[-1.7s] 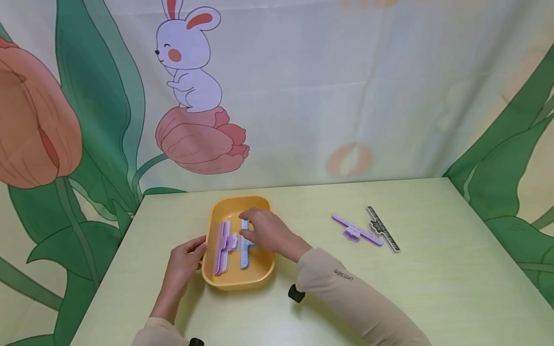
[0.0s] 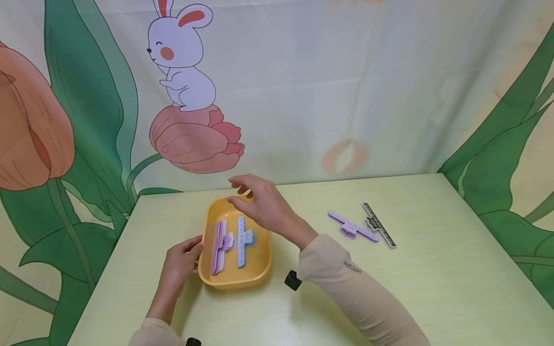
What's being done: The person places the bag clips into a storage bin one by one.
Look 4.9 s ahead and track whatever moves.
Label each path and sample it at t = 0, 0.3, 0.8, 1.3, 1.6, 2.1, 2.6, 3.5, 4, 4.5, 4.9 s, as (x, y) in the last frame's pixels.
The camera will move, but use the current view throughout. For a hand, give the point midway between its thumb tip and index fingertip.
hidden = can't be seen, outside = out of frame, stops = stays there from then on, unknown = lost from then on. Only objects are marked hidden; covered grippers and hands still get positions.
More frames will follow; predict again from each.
right hand: (229, 189) (240, 188) (263, 188) (288, 188) (302, 190) (332, 195) (350, 200) (360, 211) (352, 218) (343, 222) (336, 226)

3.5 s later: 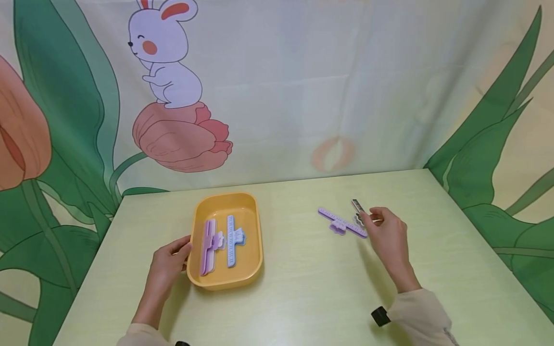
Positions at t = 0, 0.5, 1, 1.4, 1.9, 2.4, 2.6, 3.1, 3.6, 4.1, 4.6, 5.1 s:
right hand: (349, 208) (341, 214) (333, 218) (326, 223) (326, 219) (325, 216) (325, 216) (325, 217) (329, 219) (331, 221) (334, 228) (334, 230)

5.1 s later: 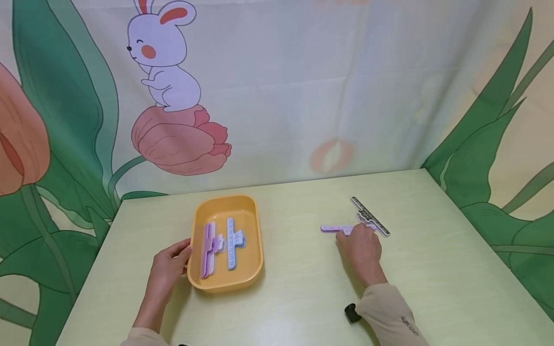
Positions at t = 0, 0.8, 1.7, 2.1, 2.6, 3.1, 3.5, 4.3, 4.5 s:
light purple bag clip: (347, 229) (344, 228) (348, 206) (353, 198) (355, 194) (352, 194) (348, 198) (342, 201) (340, 201)
right hand: (334, 230) (333, 230) (338, 210) (342, 201) (346, 196) (344, 196) (341, 197) (335, 198) (334, 199)

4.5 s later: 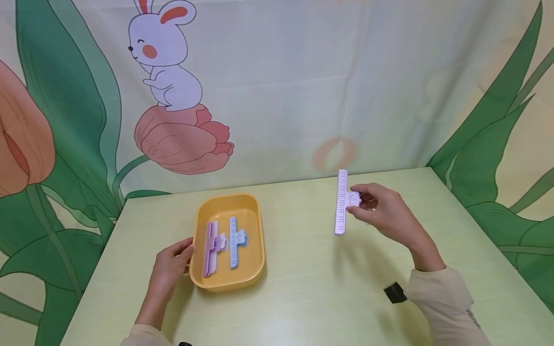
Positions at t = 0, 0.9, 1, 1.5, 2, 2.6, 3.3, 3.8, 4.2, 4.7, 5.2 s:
light purple bag clip: (343, 201) (326, 203) (324, 203) (309, 202) (290, 207) (271, 213) (252, 217) (244, 221) (238, 224) (235, 229) (234, 234)
right hand: (336, 198) (320, 199) (318, 198) (305, 197) (287, 201) (270, 206) (251, 210) (242, 213) (237, 216) (234, 220) (234, 224)

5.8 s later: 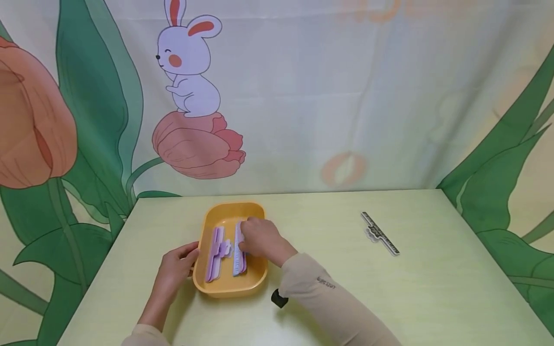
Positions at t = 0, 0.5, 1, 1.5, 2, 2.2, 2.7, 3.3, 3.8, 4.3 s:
right hand: (242, 233) (245, 227) (296, 225) (347, 230) (351, 229) (352, 229) (353, 227) (352, 226) (352, 226) (359, 226)

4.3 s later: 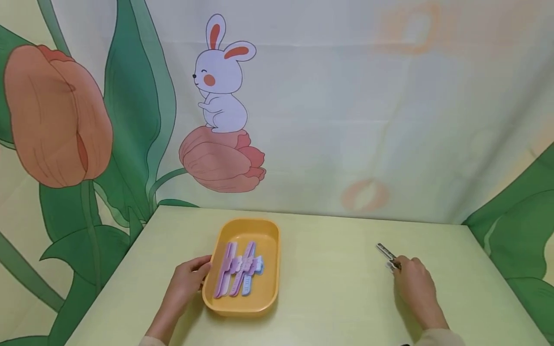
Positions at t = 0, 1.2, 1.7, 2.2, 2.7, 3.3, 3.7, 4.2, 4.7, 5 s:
black and white bag clip: (396, 262) (405, 260) (407, 261) (408, 262) (414, 253) (416, 233) (421, 222) (422, 219) (423, 215) (421, 214)
right hand: (377, 256) (381, 256) (387, 259) (389, 259) (392, 254) (396, 235) (400, 221) (404, 214) stops

